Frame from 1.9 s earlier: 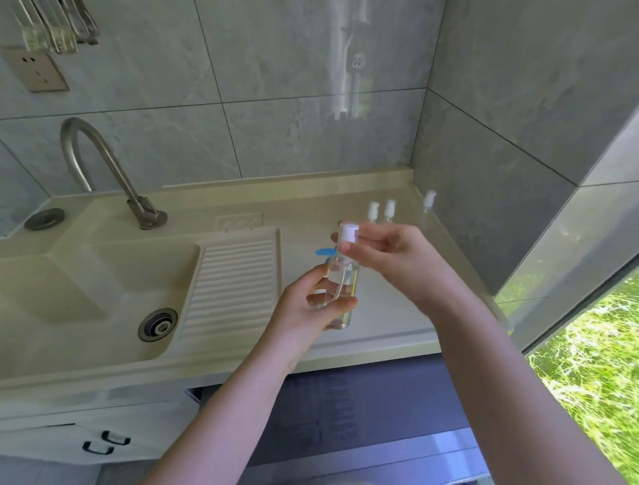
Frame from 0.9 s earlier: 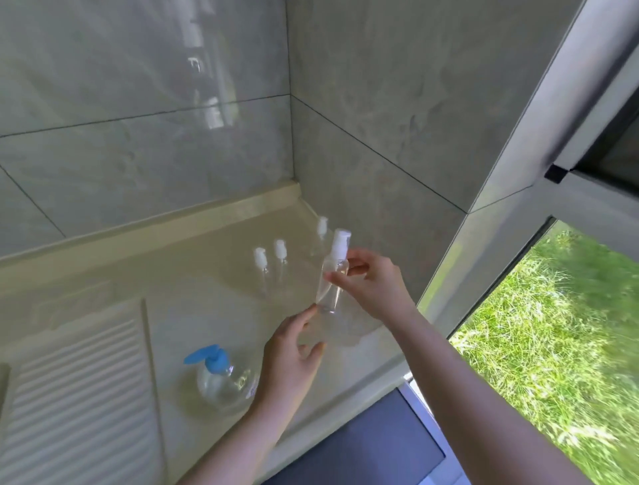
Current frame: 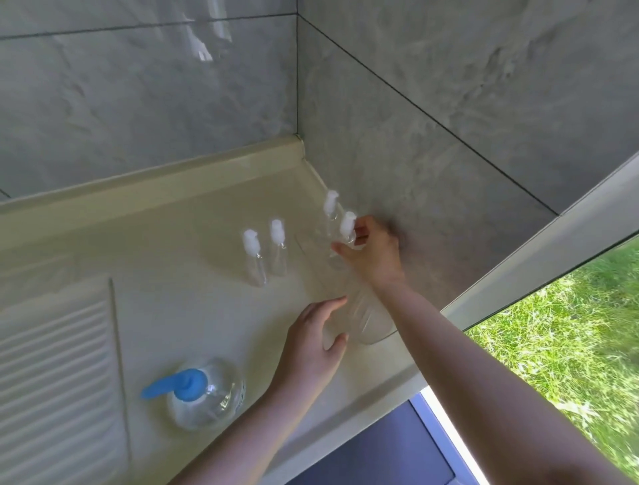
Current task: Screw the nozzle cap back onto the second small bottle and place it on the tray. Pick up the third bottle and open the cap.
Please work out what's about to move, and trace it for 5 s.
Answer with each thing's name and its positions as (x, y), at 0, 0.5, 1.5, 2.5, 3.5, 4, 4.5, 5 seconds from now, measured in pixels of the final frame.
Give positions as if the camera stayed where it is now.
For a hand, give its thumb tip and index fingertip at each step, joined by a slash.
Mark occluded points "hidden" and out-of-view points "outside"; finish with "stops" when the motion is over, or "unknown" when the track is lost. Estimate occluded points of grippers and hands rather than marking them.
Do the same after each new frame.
small clear bottle: (257, 268) (257, 268) (257, 268) (136, 323) (148, 405) (153, 402) (140, 427) (131, 478)
white nozzle cap with dip tube: (251, 241) (251, 241) (251, 241) (120, 265) (130, 334) (114, 342) (104, 370) (83, 406)
left hand: (342, 335)/(348, 298) (342, 330)/(346, 294) (157, 294)/(157, 267) (144, 352)/(102, 293) (117, 472)/(112, 426) (126, 465)/(119, 430) outside/(101, 467) outside
right hand: (333, 247)/(351, 232) (324, 242)/(350, 222) (244, 242)/(250, 209) (75, 267)/(129, 275) (53, 394)/(131, 257) (86, 387)/(98, 298) (107, 378)/(93, 308) (88, 442)/(64, 359)

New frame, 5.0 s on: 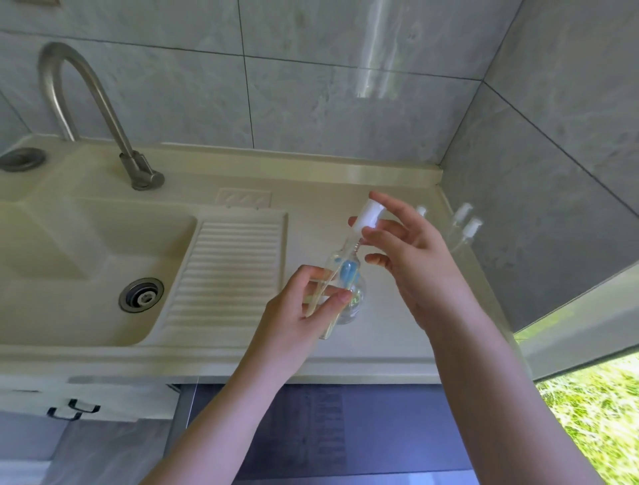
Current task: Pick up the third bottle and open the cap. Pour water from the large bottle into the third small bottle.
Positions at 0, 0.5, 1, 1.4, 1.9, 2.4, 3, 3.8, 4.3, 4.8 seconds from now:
small clear bottle: (334, 283) (321, 305) (310, 302) (303, 302) (303, 301) (296, 294) (306, 287) (305, 284) stops
white nozzle cap with dip tube: (368, 216) (469, 218) (416, 304) (414, 316) (413, 316) hidden hidden hidden hidden hidden
left hand: (351, 291)/(339, 280) (336, 306)/(324, 299) (326, 301)/(312, 293) (317, 305)/(304, 293) (317, 304)/(305, 293) (303, 301)/(295, 286) (312, 292)/(305, 272) (311, 288)/(310, 263) stops
right hand: (366, 231)/(368, 195) (458, 224)/(478, 201) (411, 302)/(421, 308) (413, 321)/(416, 315) (406, 319)/(414, 318) (356, 238)/(354, 248) (334, 249)/(339, 264) (339, 227)/(329, 249) (338, 227)/(330, 252) (347, 240)/(334, 257)

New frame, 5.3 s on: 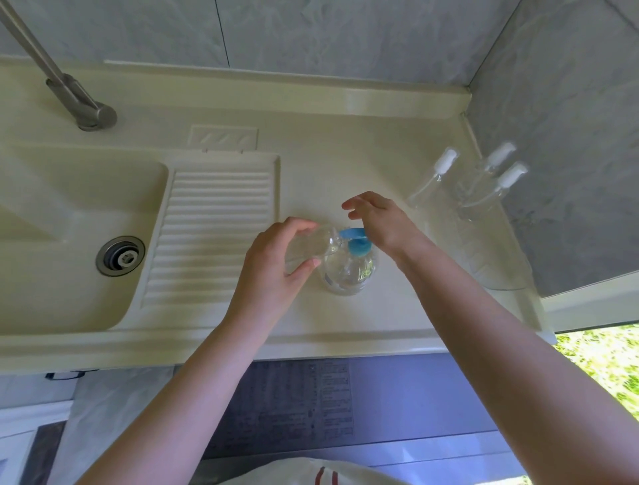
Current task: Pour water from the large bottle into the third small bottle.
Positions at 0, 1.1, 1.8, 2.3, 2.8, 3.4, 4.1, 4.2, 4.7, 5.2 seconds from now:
right hand: (357, 204)/(336, 212) (354, 206)/(342, 196) (363, 202)/(357, 182) (357, 208)/(353, 184) (354, 207)/(351, 186) (358, 209)/(351, 187) (362, 205)/(353, 185) (360, 204)/(355, 185) (365, 191)/(366, 175) (363, 189)/(364, 169)

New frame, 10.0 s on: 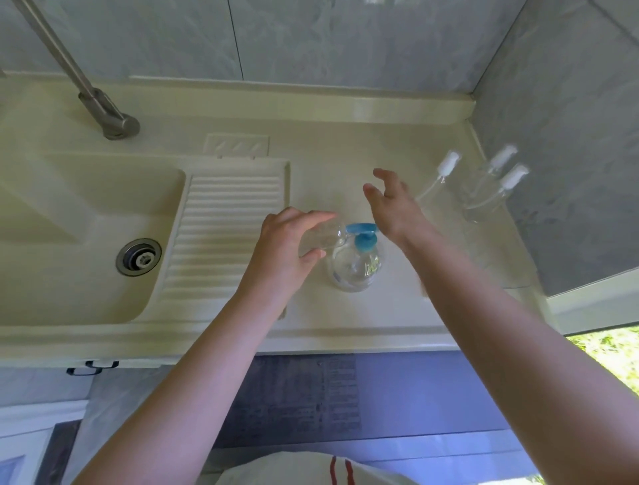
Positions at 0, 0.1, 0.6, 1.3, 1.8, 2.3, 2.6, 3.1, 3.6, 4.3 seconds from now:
right hand: (368, 188)/(372, 176) (370, 199)/(369, 186) (368, 189)/(370, 172) (364, 186)/(366, 177) (367, 181)/(371, 168) (362, 198)/(357, 184) (364, 180)/(369, 170) (361, 193)/(359, 181) (362, 199)/(356, 188) (364, 184)/(367, 179)

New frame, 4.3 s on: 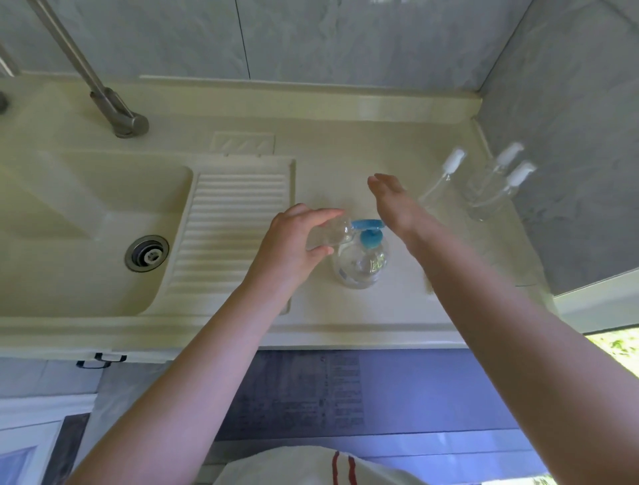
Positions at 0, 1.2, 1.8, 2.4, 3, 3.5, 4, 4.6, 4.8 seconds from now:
right hand: (369, 181)/(372, 176) (369, 188)/(371, 178) (376, 183)/(374, 177) (371, 198)/(368, 186) (377, 183)/(381, 172) (371, 198)/(366, 187) (372, 204)/(366, 190) (373, 186)/(376, 184) (378, 200)/(370, 189)

